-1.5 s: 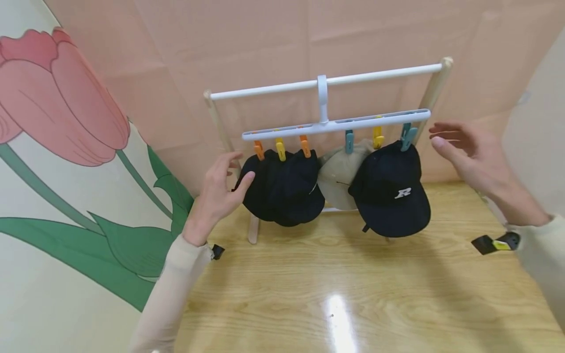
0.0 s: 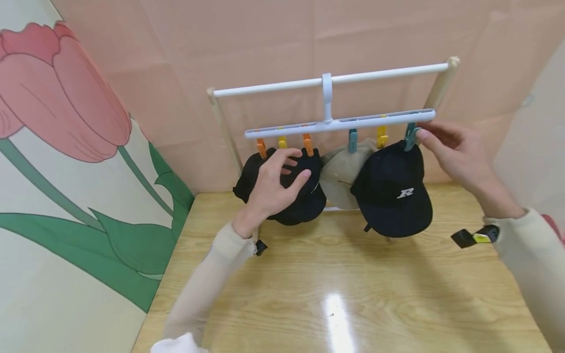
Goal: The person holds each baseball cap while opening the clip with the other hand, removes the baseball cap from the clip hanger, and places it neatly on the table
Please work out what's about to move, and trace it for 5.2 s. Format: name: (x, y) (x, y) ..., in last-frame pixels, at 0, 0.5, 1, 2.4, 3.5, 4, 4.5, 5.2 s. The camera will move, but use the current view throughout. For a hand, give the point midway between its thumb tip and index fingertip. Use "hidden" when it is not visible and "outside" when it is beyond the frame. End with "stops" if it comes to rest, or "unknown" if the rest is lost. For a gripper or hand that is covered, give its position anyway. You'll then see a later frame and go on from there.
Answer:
left hand: (316, 164) (325, 161) (341, 161) (376, 161) (391, 157) (396, 156) (399, 157) (404, 155)

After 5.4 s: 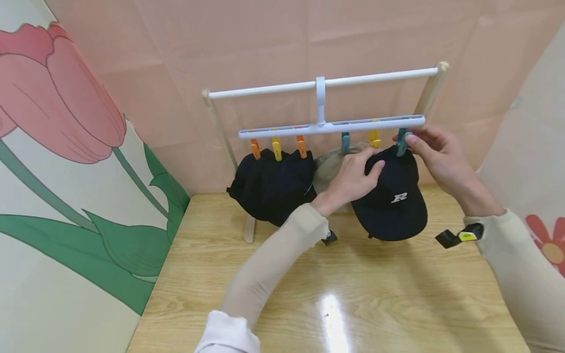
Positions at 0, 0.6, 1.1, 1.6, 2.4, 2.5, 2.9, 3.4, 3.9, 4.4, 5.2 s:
black baseball cap with white R logo: (392, 193) (391, 194) (389, 194) (389, 195) (390, 196) (390, 196) (389, 196) (389, 196) (385, 198) (384, 201) (378, 206)
left hand: (395, 156) (396, 155) (397, 153) (398, 154) (399, 155) (398, 156) (398, 156) (397, 157) (397, 161) (395, 164) (390, 169)

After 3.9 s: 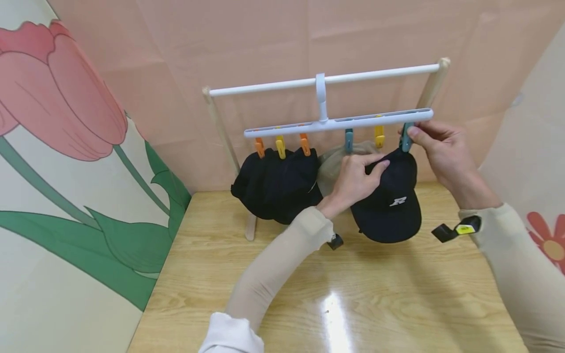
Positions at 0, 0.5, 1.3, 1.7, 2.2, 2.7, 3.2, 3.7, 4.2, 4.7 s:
black baseball cap with white R logo: (388, 196) (387, 199) (381, 204) (381, 204) (380, 208) (378, 211) (375, 216) (376, 217) stops
teal hanger clip: (406, 137) (405, 138) (404, 137) (404, 136) (406, 132) (412, 128) stops
left hand: (400, 159) (398, 162) (393, 167) (392, 168) (392, 171) (390, 175) stops
right hand: (417, 123) (417, 123) (418, 124) (417, 126) (420, 126) (426, 126) (426, 131) (426, 141) (426, 155) (436, 168)

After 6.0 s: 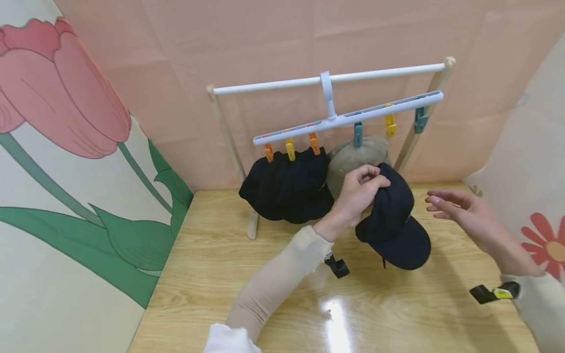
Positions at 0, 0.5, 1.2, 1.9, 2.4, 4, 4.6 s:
black baseball cap with white R logo: (393, 218) (392, 218) (392, 219) (391, 219) (393, 220) (398, 230) (397, 234)
left hand: (399, 179) (399, 179) (399, 180) (398, 182) (398, 183) (385, 196) (376, 205)
right hand: (440, 199) (435, 212) (433, 224) (433, 236) (436, 236) (451, 233) (448, 231)

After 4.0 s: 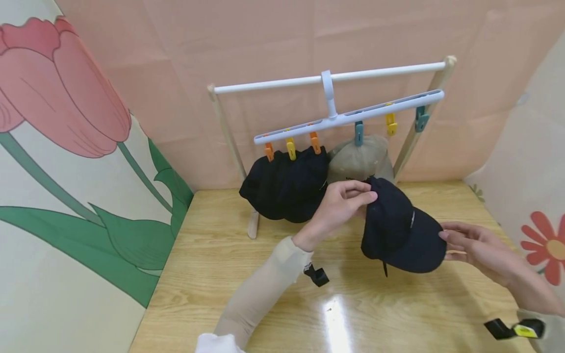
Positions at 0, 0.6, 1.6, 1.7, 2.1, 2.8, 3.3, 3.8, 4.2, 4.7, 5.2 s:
black baseball cap with white R logo: (399, 228) (398, 232) (379, 233) (378, 234) (372, 237) (361, 241) (352, 242) (343, 245) (336, 246) (326, 247) (317, 249)
left hand: (386, 194) (377, 203) (354, 206) (350, 207) (344, 208) (331, 212) (323, 215) (315, 218) (309, 220) (301, 222) (291, 224)
right hand: (451, 231) (449, 230) (431, 224) (429, 225) (425, 227) (411, 232) (399, 234) (388, 237) (380, 238) (371, 239) (362, 240)

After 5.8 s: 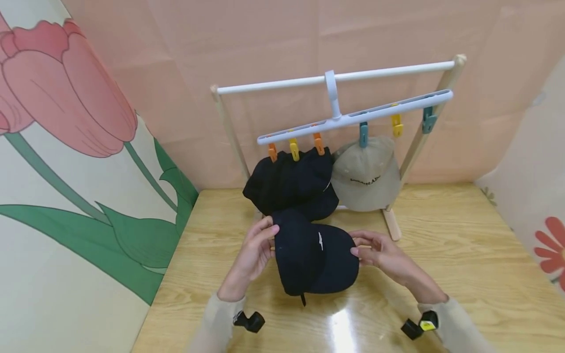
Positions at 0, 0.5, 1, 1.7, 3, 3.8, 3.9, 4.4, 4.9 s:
black baseball cap with white R logo: (313, 255) (307, 258) (303, 261) (291, 260) (278, 261) (272, 261) stops
left hand: (286, 231) (284, 233) (280, 236) (267, 238) (254, 240) (250, 240) stops
right hand: (360, 245) (351, 248) (347, 251) (340, 252) (327, 258) (321, 259) (320, 259) (319, 258) (316, 256)

